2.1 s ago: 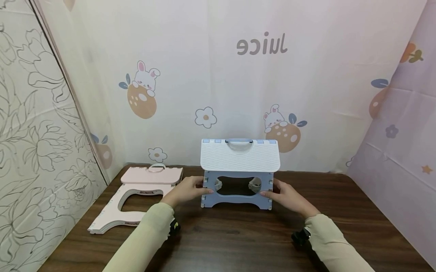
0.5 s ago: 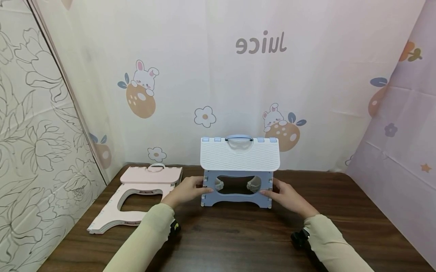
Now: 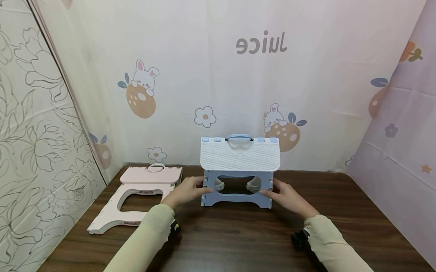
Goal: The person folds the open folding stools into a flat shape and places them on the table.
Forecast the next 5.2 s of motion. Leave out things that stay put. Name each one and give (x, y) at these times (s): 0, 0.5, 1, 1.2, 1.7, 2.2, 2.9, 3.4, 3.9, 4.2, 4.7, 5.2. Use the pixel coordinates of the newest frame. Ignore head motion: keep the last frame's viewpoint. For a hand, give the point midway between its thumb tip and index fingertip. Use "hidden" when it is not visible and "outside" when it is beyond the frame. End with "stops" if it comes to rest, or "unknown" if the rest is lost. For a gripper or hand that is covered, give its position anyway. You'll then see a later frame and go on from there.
left hand: (220, 187) (220, 186) (219, 185) (219, 185) (220, 186) (220, 185) (218, 184) (215, 178) (213, 173) (212, 171) (212, 167) (213, 167)
right hand: (270, 185) (270, 185) (269, 185) (269, 184) (269, 185) (269, 185) (269, 185) (272, 184) (277, 180) (278, 175) (277, 169) (276, 169)

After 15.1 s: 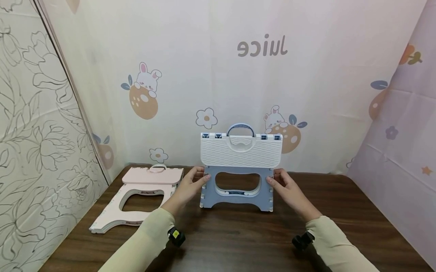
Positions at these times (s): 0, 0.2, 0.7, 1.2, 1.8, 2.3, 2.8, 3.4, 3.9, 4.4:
blue and white folding stool: (239, 169) (240, 170) (239, 171) (239, 173) (239, 176) (239, 178) (239, 181) (240, 184) stops
left hand: (215, 174) (216, 175) (216, 176) (216, 178) (216, 179) (216, 180) (216, 182) (216, 184) (217, 188) (218, 191)
right hand: (276, 177) (276, 178) (276, 179) (276, 182) (276, 184) (276, 184) (276, 187) (277, 189) (277, 191) (278, 195)

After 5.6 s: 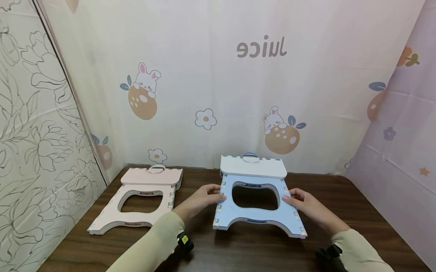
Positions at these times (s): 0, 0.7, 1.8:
blue and white folding stool: (255, 190) (272, 191) hidden
left hand: (231, 194) (248, 195) unknown
right hand: (292, 198) (310, 198) unknown

